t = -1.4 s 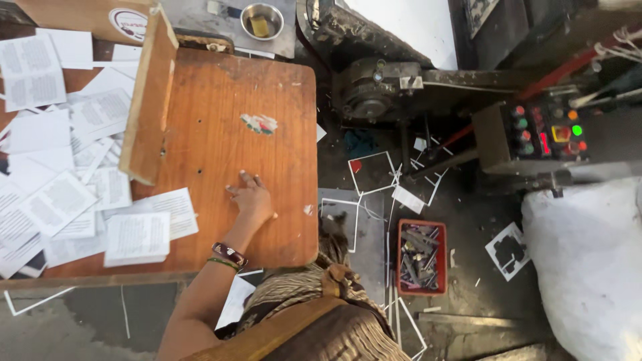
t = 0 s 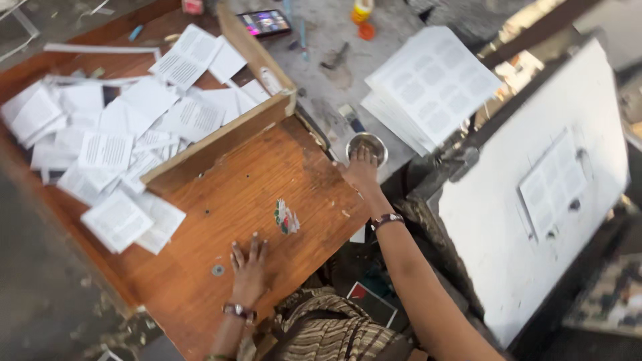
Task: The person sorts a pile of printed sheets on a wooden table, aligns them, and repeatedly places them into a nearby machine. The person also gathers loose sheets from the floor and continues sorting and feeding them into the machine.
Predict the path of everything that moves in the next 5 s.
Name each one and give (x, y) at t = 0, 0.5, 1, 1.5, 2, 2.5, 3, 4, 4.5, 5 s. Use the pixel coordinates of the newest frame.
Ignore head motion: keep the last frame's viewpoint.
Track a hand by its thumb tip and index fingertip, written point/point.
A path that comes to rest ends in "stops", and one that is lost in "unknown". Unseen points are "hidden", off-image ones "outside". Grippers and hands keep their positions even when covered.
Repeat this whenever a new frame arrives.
printed sheet: (553, 183) (553, 183) (566, 210) (576, 230) (583, 245) (393, 182) (278, 181) (274, 177) (274, 177) hidden
printed sheet: (433, 85) (433, 85) (433, 85) (433, 85) (433, 85) hidden hidden hidden (491, 180) (277, 173)
left hand: (276, 277)/(265, 241) (279, 205)/(284, 190) (303, 232)/(313, 203) (423, 271)/(433, 255) (411, 215)/(412, 211) (359, 183)/(358, 169) (252, 191)/(243, 181) (264, 193)/(256, 187) (395, 201)/(391, 186) (257, 198)/(252, 189)
right hand: (334, 159)/(356, 144) (306, 216)/(301, 205) (328, 230)/(323, 207) (529, 228)/(544, 221) (587, 235)/(591, 235) (372, 234)/(386, 212) (324, 251)/(328, 226) unknown

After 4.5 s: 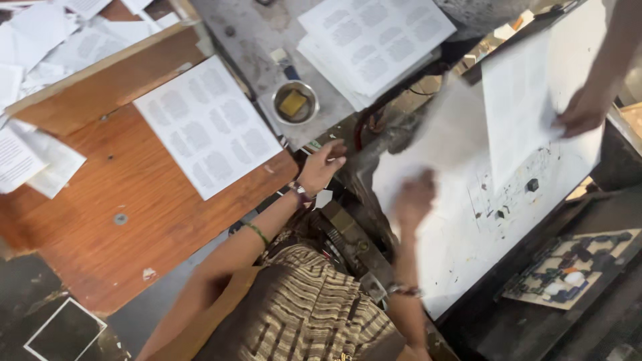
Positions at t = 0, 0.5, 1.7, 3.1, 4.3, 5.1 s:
printed sheet: (446, 140) (212, 120) (202, 125) hidden hidden hidden
printed sheet: (374, 35) (374, 35) hidden (216, 123) (207, 128) hidden
printed sheet: (376, 35) (376, 35) (376, 35) hidden (515, 190) (214, 125)
left hand: (337, 157)/(336, 141) (190, 147)/(185, 136) (282, 147)/(284, 135) (196, 144)/(184, 130) (326, 170)/(327, 160) (186, 133)/(180, 121)
right hand: (405, 185)/(423, 172) (270, 190)/(279, 163) unknown

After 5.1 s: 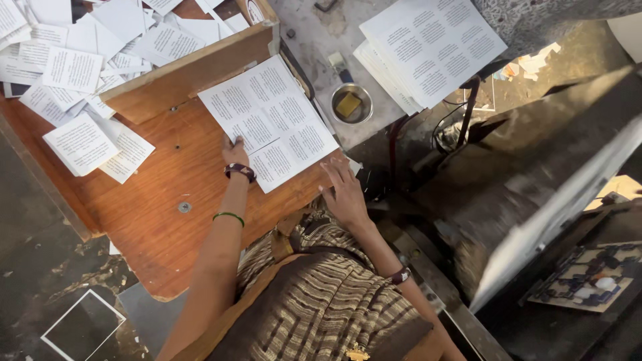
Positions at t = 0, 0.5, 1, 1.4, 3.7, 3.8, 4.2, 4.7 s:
printed sheet: hidden hidden hidden (557, 193) (274, 124) (274, 124) hidden hidden
printed sheet: (433, 48) (433, 48) (433, 48) hidden (515, 175) (477, 150) (297, 116) (271, 121)
small printed card: hidden hidden hidden hidden (226, 136) (226, 136) (226, 136) (199, 148)
left hand: (239, 129)/(234, 117) (233, 132)/(214, 120) (285, 137)/(276, 117) (371, 167)/(372, 155) (355, 152)/(355, 142) (379, 146)/(375, 133) (265, 132)/(251, 117) (213, 125)/(207, 124)
right hand: (323, 186)/(326, 162) (359, 186)/(360, 176) outside (521, 204)/(530, 202) (497, 197)/(509, 186) (455, 184)/(470, 173) (324, 175)/(330, 153) (288, 173)/(290, 148)

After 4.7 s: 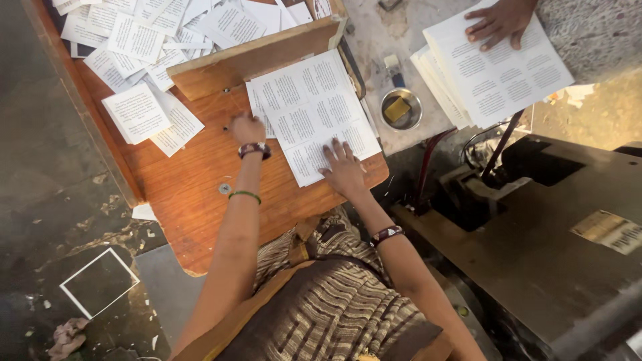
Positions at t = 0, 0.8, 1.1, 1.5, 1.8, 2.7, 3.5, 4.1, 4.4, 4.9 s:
printed sheet: hidden hidden hidden (464, 148) (342, 117) (302, 118) (308, 117) hidden hidden hidden
printed sheet: (499, 60) (499, 60) (499, 60) (499, 60) (499, 60) hidden (530, 166) (312, 113) stops
small printed card: (254, 100) (173, 122) (176, 129) stops
small printed card: (241, 132) (195, 145) (194, 156) stops
left hand: (256, 110)/(250, 109) (157, 127)/(139, 133) (213, 112)/(209, 106) (420, 137)/(412, 120) (306, 124)/(301, 112) (269, 115)/(256, 111) (428, 162)/(425, 145) (276, 117)/(271, 103) (280, 125)/(272, 112) (277, 126)/(272, 115)
right hand: (321, 169)/(327, 145) (541, 143)/(564, 127) (641, 221)/outside (436, 186)/(460, 170) (359, 176)/(369, 152) (496, 172)/(490, 167) (479, 202)/(491, 194) (353, 179)/(361, 155) (362, 163)/(375, 134) (361, 162)/(372, 138)

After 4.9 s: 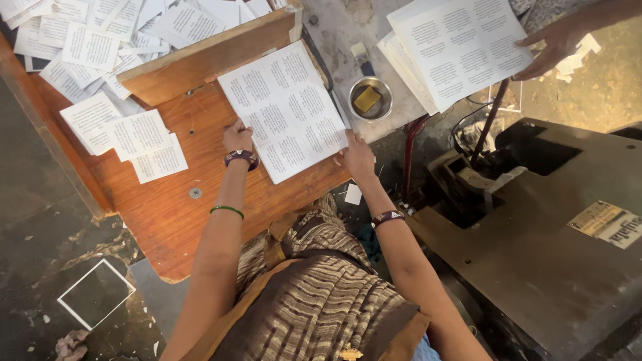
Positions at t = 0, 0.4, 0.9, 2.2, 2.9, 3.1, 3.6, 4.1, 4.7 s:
small printed card: (159, 160) (159, 160) (159, 160) (173, 154) (175, 158) (175, 167) (173, 182) (97, 141) (106, 127)
left hand: (250, 123)/(245, 113) (251, 121)/(249, 114) (252, 125)/(242, 112) (191, 159)/(169, 106) (184, 178)/(159, 137) (185, 177)/(163, 141) (178, 174)/(157, 156) (96, 126)/(87, 101) (124, 135)/(78, 105)
right hand: (338, 154)/(347, 129) (335, 161)/(343, 143) (324, 171)/(333, 151) (338, 166)/(348, 142) (328, 172)/(337, 150) stops

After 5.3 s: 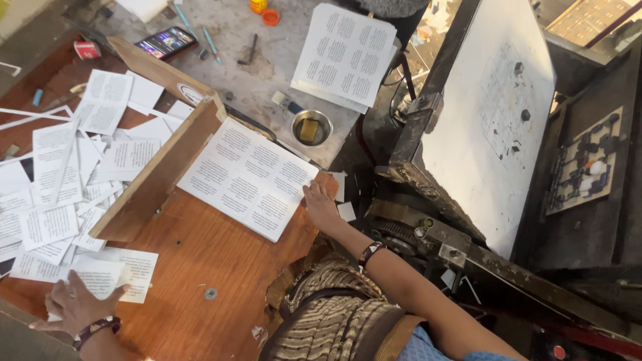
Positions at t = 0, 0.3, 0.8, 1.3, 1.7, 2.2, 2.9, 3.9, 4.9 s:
left hand: (133, 282)/(67, 267) (135, 291)/(69, 270) (110, 314)/(42, 348) (134, 294)/(74, 319) (186, 252)/(170, 250) (243, 239)/(210, 213) outside outside outside
right hand: (307, 205)/(305, 187) (309, 211)/(306, 191) (313, 162)/(315, 147) (306, 138)/(311, 125) (263, 221)/(255, 218) (219, 215)/(189, 213) (223, 320)/(220, 330) (127, 332)/(127, 335) (80, 164)/(78, 160)

